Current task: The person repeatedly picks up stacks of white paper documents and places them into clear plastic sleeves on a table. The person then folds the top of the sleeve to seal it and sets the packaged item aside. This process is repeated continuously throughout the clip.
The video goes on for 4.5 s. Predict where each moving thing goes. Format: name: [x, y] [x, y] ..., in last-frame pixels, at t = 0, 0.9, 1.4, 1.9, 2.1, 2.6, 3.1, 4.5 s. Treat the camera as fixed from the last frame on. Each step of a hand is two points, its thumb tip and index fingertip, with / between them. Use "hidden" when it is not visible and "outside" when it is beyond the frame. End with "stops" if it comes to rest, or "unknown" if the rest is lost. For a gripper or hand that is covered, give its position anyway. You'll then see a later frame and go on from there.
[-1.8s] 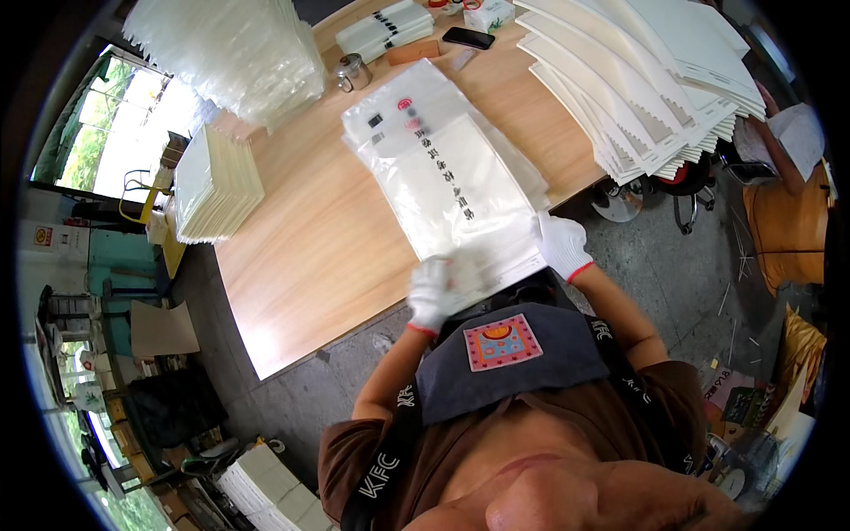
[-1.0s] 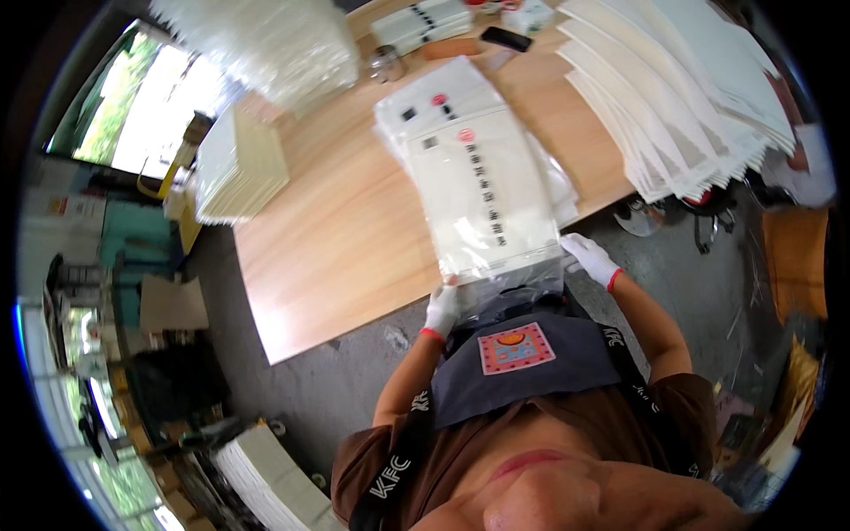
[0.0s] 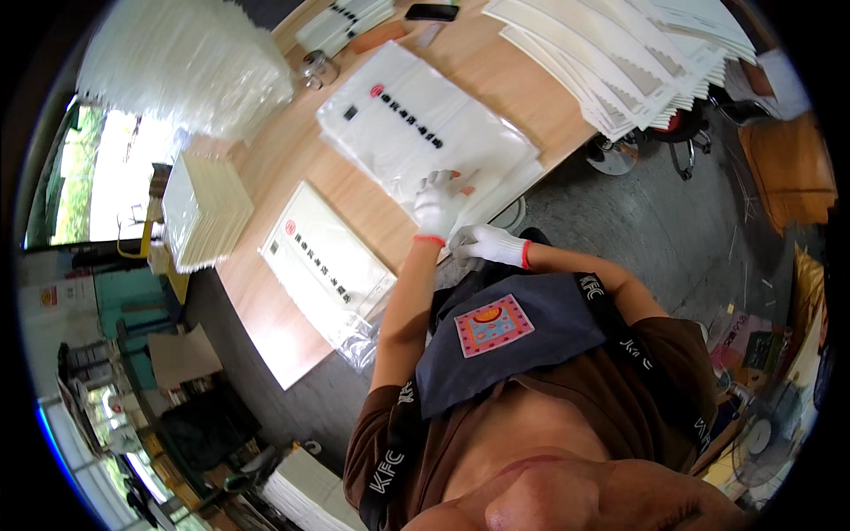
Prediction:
clear printed plastic sleeve: [425, 139] [429, 122] [510, 109] [568, 104] [508, 125] [507, 115] [432, 171] [445, 172]
white paper stack: [691, 20] [691, 20] [691, 20] outside [619, 26] [590, 34] [506, 164] [460, 190]
left hand: [456, 189]/[453, 180] [494, 140]/[499, 122] [489, 125]/[497, 108] outside/[598, 12] [519, 14]/[527, 20] [558, 152]/[536, 73] [512, 206]/[538, 185] [487, 254]/[485, 241]
right hand: [459, 253]/[458, 253] [484, 157]/[480, 145] [611, 91]/[605, 69] [669, 29]/[668, 8] [670, 66]/[676, 21] [580, 110]/[590, 90] [559, 186]/[563, 177] [536, 194]/[541, 185]

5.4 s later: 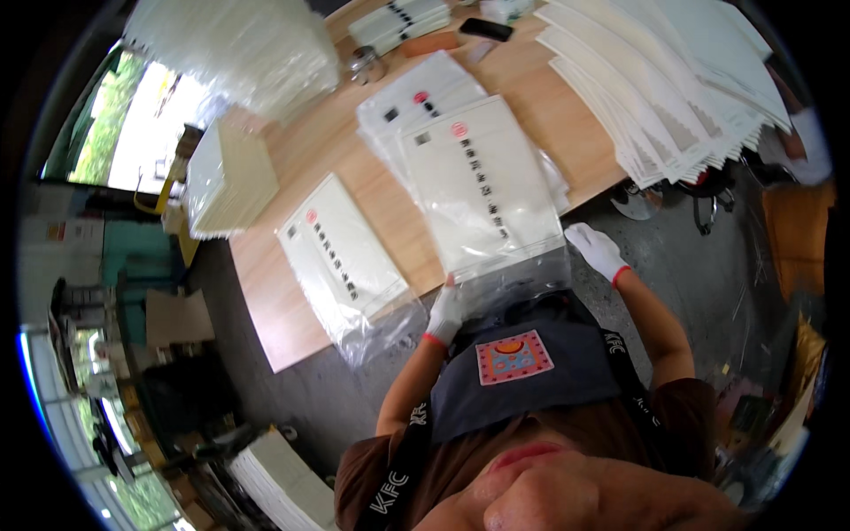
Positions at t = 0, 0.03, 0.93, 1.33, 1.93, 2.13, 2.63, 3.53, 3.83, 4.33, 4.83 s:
clear printed plastic sleeve: [486, 199] [482, 197] [325, 254] [360, 260] stops
white paper stack: [483, 186] [480, 186] [323, 245] [356, 253] stops
clear printed plastic sleeve: [414, 100] [414, 100] [414, 100] [414, 100] [467, 152] [472, 172] [516, 191] [581, 143] [472, 164] [440, 145] [434, 153]
white paper stack: [717, 60] [717, 60] [717, 60] [717, 60] [717, 60] [717, 60] [717, 60] [732, 56] [641, 97] [614, 71] [548, 213]
left hand: [448, 280]/[461, 281] [447, 278]/[455, 279] [333, 319]/[328, 314] [376, 259]/[365, 240] [479, 182]/[488, 180] [450, 143]/[455, 129] [558, 240]/[585, 229] [604, 39]/[621, 52] [524, 41]/[533, 49] [540, 133]/[541, 86] [503, 238]/[512, 212]
right hand: [572, 234]/[574, 230] [566, 234]/[565, 233] [393, 266]/[401, 266] [434, 297]/[437, 296] [508, 198]/[506, 202] [502, 185]/[510, 182] [500, 193]/[507, 185] [687, 104]/[693, 94] [717, 141]/[720, 107] [622, 151]/[633, 149] [574, 214]/[571, 211]

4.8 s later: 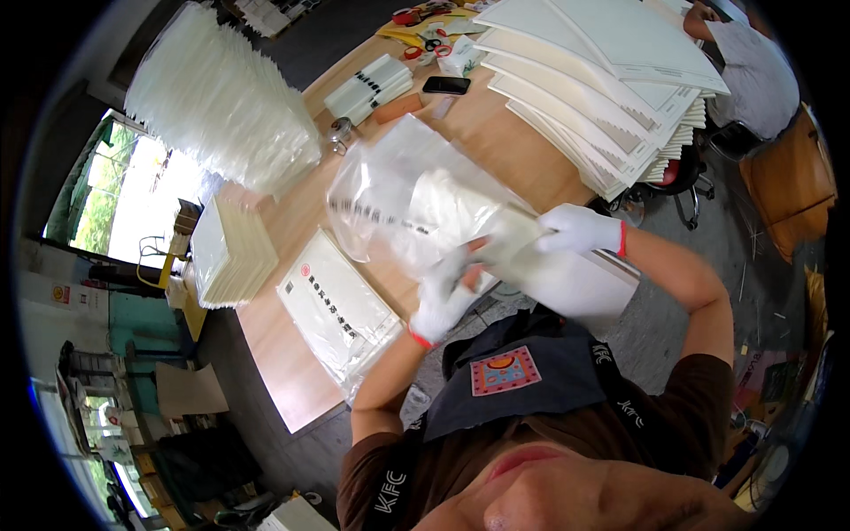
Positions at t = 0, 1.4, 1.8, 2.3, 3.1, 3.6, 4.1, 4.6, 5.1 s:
clear printed plastic sleeve: [405, 212] [461, 256] [454, 236] [330, 298] [353, 309] stops
white paper stack: [518, 246] [460, 250] [451, 227] [326, 290] [347, 305] stops
clear printed plastic sleeve: [412, 146] [412, 146] [412, 146] [412, 146] [412, 146] [465, 216] [467, 217] [462, 237] [469, 184]
left hand: [480, 276]/[484, 251] [454, 355]/[448, 355] [438, 330]/[446, 325] [333, 377]/[332, 368] [506, 279]/[496, 265] [496, 272]/[491, 267] [494, 279]/[489, 280] [466, 224]/[471, 213] [495, 237]/[502, 229]
right hand: [542, 240]/[541, 238] [554, 311]/[564, 311] [548, 254]/[551, 262] [412, 303]/[419, 308] [497, 315]/[495, 316] [519, 281]/[511, 269] [505, 287]/[505, 267] [520, 251]/[529, 259] [517, 244]/[508, 229]

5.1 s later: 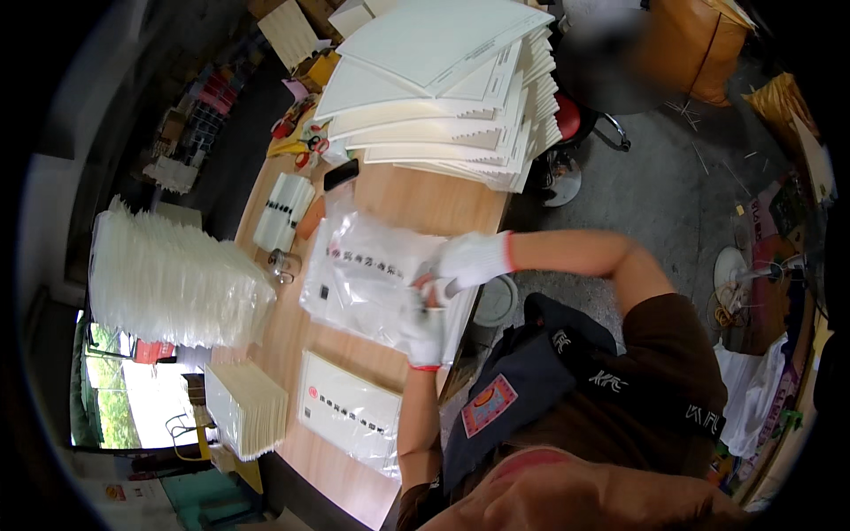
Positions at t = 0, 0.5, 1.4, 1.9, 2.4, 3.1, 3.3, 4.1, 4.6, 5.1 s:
clear printed plastic sleeve: [372, 272] [384, 275] [377, 324] [399, 297] [340, 302] [392, 322] [402, 313] [414, 315] [408, 324] [413, 310]
white paper stack: [445, 37] [423, 44] [417, 184] [423, 183] [454, 283] [426, 324] [432, 326] [416, 308] [409, 319] [412, 307]
left hand: [433, 292]/[435, 282] [399, 232]/[401, 212] [333, 221]/[349, 215] [375, 263]/[360, 230] [441, 350]/[435, 331] [478, 351]/[473, 345] [442, 389]/[439, 391] [480, 384]/[479, 383] [468, 341]/[475, 339] [480, 341]/[482, 337]
right hand: [450, 289]/[437, 280] [439, 96]/[428, 64] [478, 138]/[457, 100] [461, 223]/[470, 210] [459, 276]/[456, 268] [478, 288]/[469, 269] [495, 297]/[500, 287] [489, 291]/[501, 290] [485, 301]/[496, 306] [487, 323]/[487, 334]

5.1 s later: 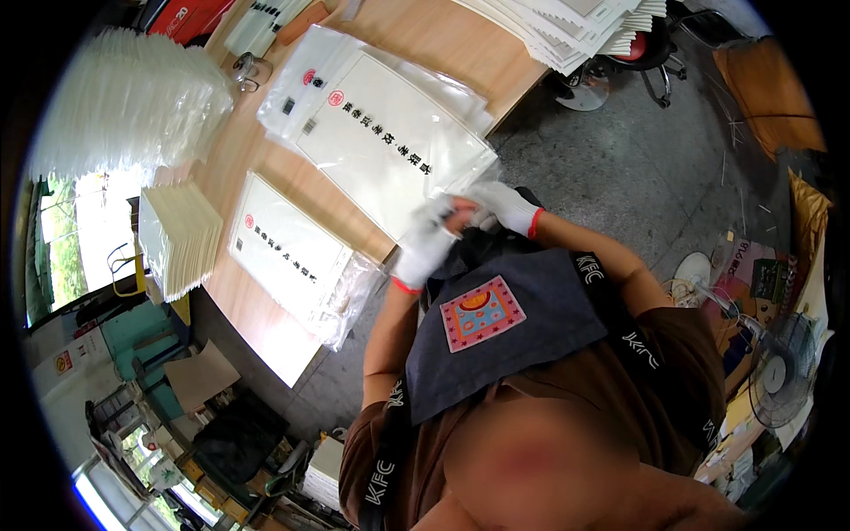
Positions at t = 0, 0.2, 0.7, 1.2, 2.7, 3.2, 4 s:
clear printed plastic sleeve: [396, 146] [392, 151] [379, 157] [371, 161] [248, 270] [266, 275] [266, 275]
white paper stack: [393, 142] [389, 147] [378, 152] [371, 155] [246, 257] [264, 266] [264, 266]
clear printed plastic sleeve: [303, 77] [303, 77] [303, 77] [303, 77] [303, 77] [303, 77] [367, 115]
left hand: [462, 210]/[466, 206] [382, 183]/[361, 172] [386, 190]/[356, 180] [419, 243]/[415, 243] [308, 319]/[304, 308] [315, 302]/[294, 291] [374, 121]/[375, 113]
right hand: [471, 191]/[464, 202] [464, 183]/[460, 192] [465, 175]/[462, 180] [461, 206]/[466, 195] [369, 225]/[379, 223] [400, 271]/[397, 264] [399, 119]/[405, 122]

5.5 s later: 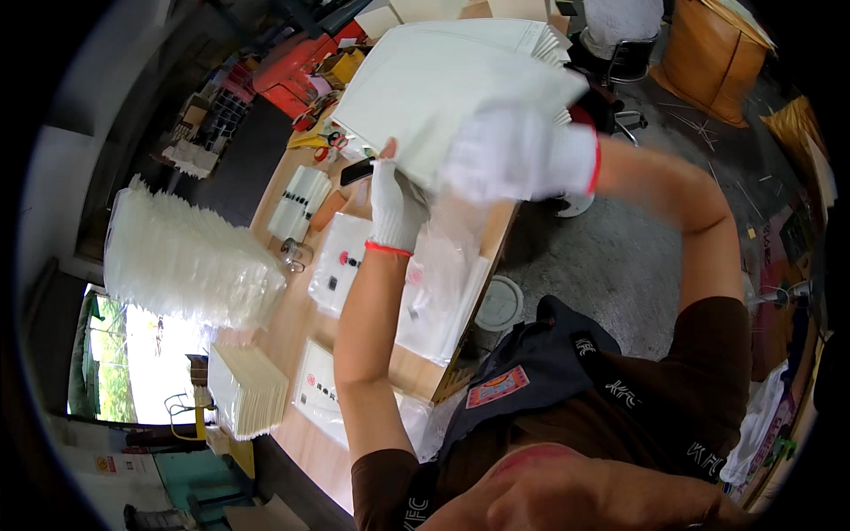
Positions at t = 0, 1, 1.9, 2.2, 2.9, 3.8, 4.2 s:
clear printed plastic sleeve: [438, 252] [405, 263] [383, 284] [410, 298] [424, 301] [356, 405] [351, 404]
white paper stack: [445, 100] [436, 202] [431, 278] [438, 314] [418, 295] [347, 400] [343, 399]
left hand: [406, 155]/[424, 145] [369, 246]/[372, 224] [459, 289]/[462, 273] [463, 344]/[462, 342] [463, 396]/[457, 392] [383, 468]/[384, 470] [430, 338]/[418, 329]
right hand: [476, 174]/[450, 156] [503, 229]/[506, 221] [451, 299]/[439, 283] [483, 279]/[478, 262] [532, 303]/[541, 300] [400, 395]/[408, 389] [465, 380]/[466, 380]

